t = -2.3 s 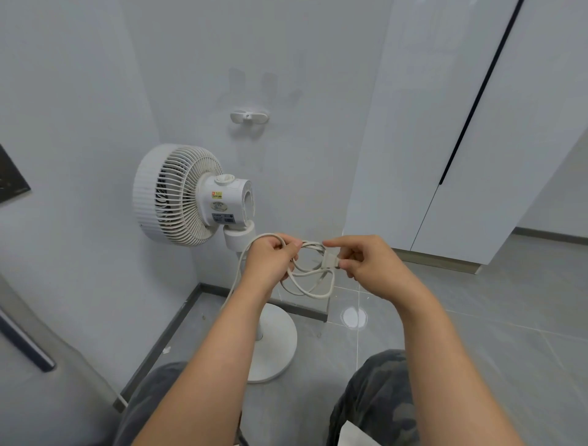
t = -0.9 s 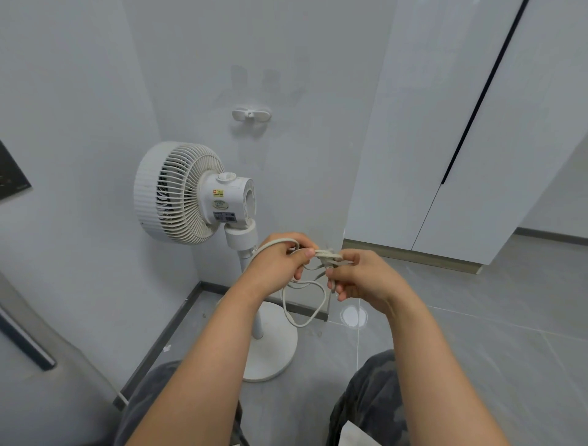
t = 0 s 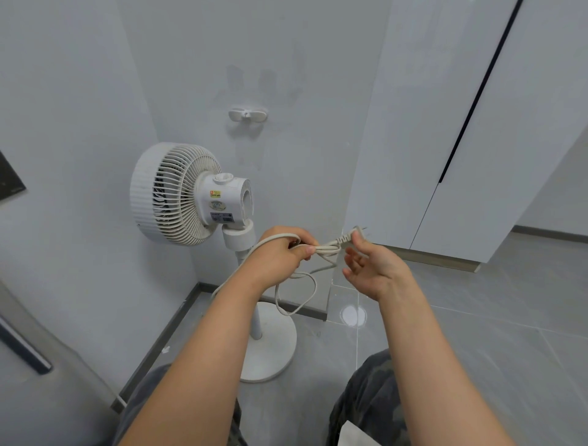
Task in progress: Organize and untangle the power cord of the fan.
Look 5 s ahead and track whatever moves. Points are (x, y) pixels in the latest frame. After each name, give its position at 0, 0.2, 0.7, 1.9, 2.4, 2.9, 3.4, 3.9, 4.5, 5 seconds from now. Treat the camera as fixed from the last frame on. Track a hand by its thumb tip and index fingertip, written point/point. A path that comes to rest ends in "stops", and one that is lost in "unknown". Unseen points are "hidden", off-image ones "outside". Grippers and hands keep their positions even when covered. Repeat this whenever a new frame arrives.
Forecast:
white fan power cord with plug: (307, 271) (310, 271) (308, 268) (301, 272) (301, 278) (303, 264) (296, 264) (297, 264) (302, 259) (310, 261)
left hand: (311, 245)/(319, 252) (304, 245)/(312, 253) (298, 246)/(307, 254) (291, 243)/(294, 255) (306, 253)/(307, 263) (285, 249)/(287, 261) (267, 231)/(274, 246) (268, 237)/(276, 251) (280, 229)/(290, 239) (288, 236)/(295, 247)
right hand: (346, 232)/(346, 239) (355, 228)/(353, 234) (364, 227)/(356, 226) (344, 232)/(345, 224) (332, 226)/(324, 225) (357, 232)/(358, 218) (348, 245)/(343, 229) (367, 221)/(350, 216) (331, 245)/(328, 255) (329, 245)/(328, 247)

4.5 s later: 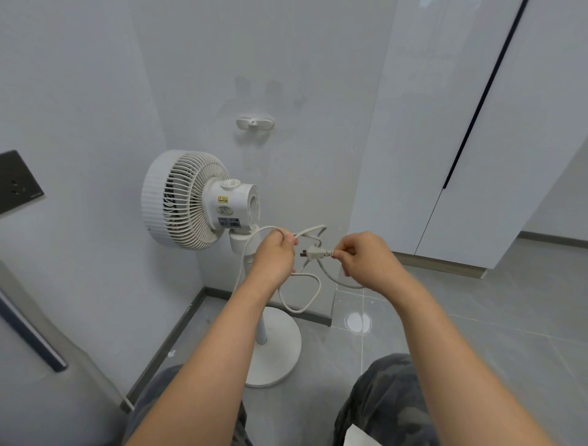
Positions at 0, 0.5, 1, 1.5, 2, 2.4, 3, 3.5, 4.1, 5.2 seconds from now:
white fan power cord with plug: (308, 262) (316, 265) (313, 265) (307, 259) (297, 252) (290, 251) (289, 275) (289, 259) (288, 276) (301, 273)
left hand: (287, 233)/(296, 243) (294, 240)/(301, 251) (291, 235)/(299, 245) (282, 232)/(292, 241) (263, 239)/(273, 247) (248, 239)/(260, 241) (264, 244)/(273, 249) (257, 232)/(265, 237) (283, 227)/(291, 236) (289, 242)/(299, 247)
right hand: (336, 248)/(333, 259) (334, 249)/(334, 251) (336, 280)/(311, 256) (316, 264)/(311, 264) (363, 233)/(366, 235) (387, 229)/(378, 227) (370, 206)/(355, 212) (358, 244)/(355, 248) (331, 238)/(326, 225) (330, 232)/(328, 237)

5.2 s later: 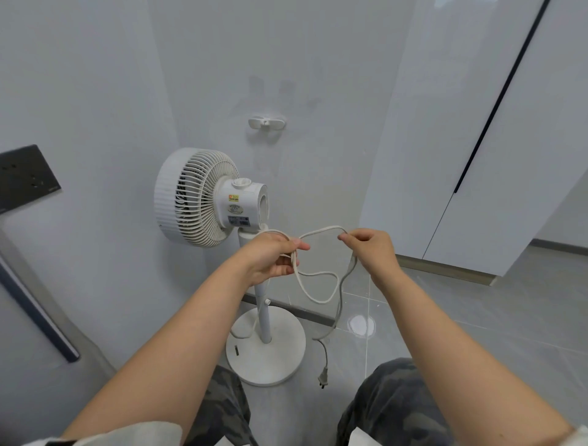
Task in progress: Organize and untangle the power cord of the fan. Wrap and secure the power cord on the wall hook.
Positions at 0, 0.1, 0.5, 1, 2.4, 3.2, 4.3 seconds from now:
white fan power cord with plug: (311, 273) (314, 266) (308, 279) (312, 262) (298, 277) (295, 274) (302, 181)
left hand: (300, 242)/(309, 248) (298, 238)/(305, 242) (306, 243)/(310, 249) (300, 230)/(307, 241) (252, 228)/(264, 226) (291, 254)/(307, 256) (289, 179)/(287, 188)
right hand: (340, 234)/(338, 238) (340, 235)/(334, 232) (330, 228)/(313, 222) (322, 237)/(320, 246) (331, 289)/(336, 297) (314, 235)/(319, 251) (328, 182)/(313, 191)

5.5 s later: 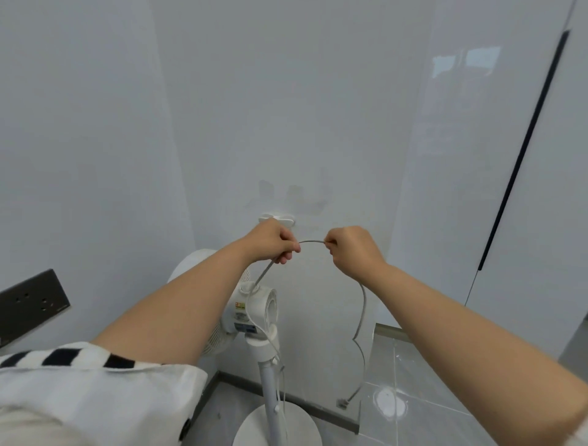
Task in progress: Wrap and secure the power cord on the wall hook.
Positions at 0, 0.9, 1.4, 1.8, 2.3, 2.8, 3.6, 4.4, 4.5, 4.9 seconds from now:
white fan power cord with plug: (311, 242) (304, 238) (291, 231) (290, 227) (280, 229) (279, 257) (269, 214) (276, 250) (278, 251) (281, 260)
left hand: (297, 248)/(297, 253) (290, 239)/(291, 249) (263, 233)/(271, 234) (261, 223)/(265, 231) (275, 261)/(277, 254) (290, 237)/(294, 243) (252, 214)/(256, 219) (264, 232)/(270, 227) stops
right hand: (336, 241)/(330, 247) (321, 234)/(324, 246) (325, 243)/(326, 253) (327, 252)/(322, 260) (338, 234)/(336, 248) (310, 233)/(322, 241) (297, 211)/(300, 213) (291, 239)/(293, 247) (290, 243)/(290, 249) (280, 249)/(279, 253)

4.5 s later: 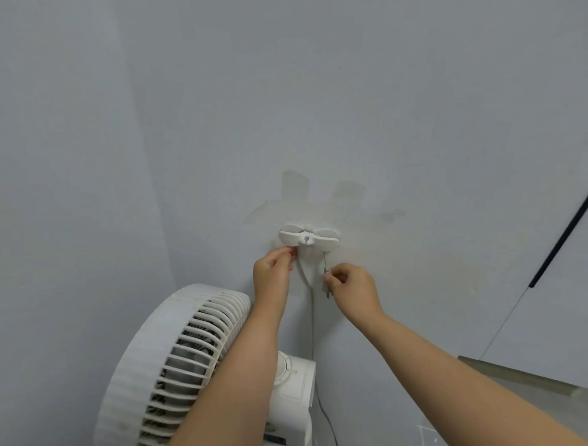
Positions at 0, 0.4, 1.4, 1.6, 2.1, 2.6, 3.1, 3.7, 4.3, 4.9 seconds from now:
white fan power cord with plug: (310, 287) (315, 304) (316, 305) (316, 303) (315, 295) (340, 294) (338, 297) (355, 307) (360, 307) (362, 323)
left hand: (287, 256)/(298, 248) (285, 255)/(296, 247) (302, 263)/(302, 248) (307, 265)/(305, 250) (307, 263)/(306, 250) (310, 263)/(312, 252) (308, 264)/(309, 252) (303, 265)/(307, 255) (299, 266)/(307, 257) (309, 283)/(320, 278)
right hand: (327, 274)/(326, 282) (312, 283)/(311, 291) (323, 288)/(315, 292) (327, 298)/(320, 301) (311, 298)/(320, 317) (345, 301)/(347, 309) (341, 301)/(332, 276) (342, 291)/(341, 281) (339, 284)/(332, 289) (333, 282)/(329, 284)

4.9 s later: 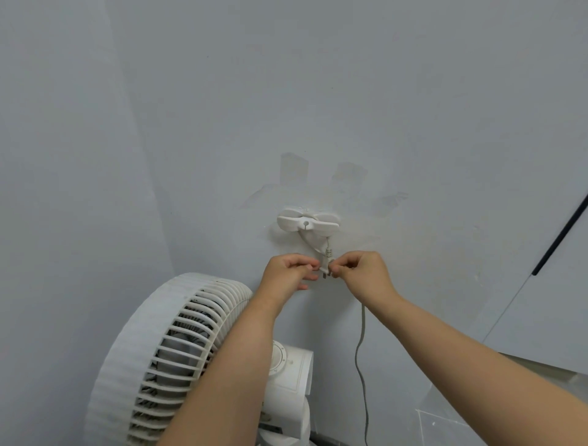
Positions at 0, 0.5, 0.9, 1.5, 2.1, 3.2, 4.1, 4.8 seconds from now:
white fan power cord with plug: (362, 308) (360, 305) (361, 304) (342, 249) (373, 242) (305, 271) (266, 233) (287, 278)
left hand: (309, 269)/(319, 263) (319, 277)/(320, 262) (326, 278)/(320, 265) (284, 261)/(290, 255) (289, 259)/(290, 253) (303, 245)/(308, 241) (266, 245)/(266, 239) (270, 246)/(266, 235)
right hand: (333, 268)/(329, 269) (348, 271)/(330, 265) (340, 268)/(329, 266) (353, 249)/(347, 246) (346, 181)/(328, 189) (294, 180)/(300, 193) (316, 292)/(307, 290) (296, 286)/(301, 298)

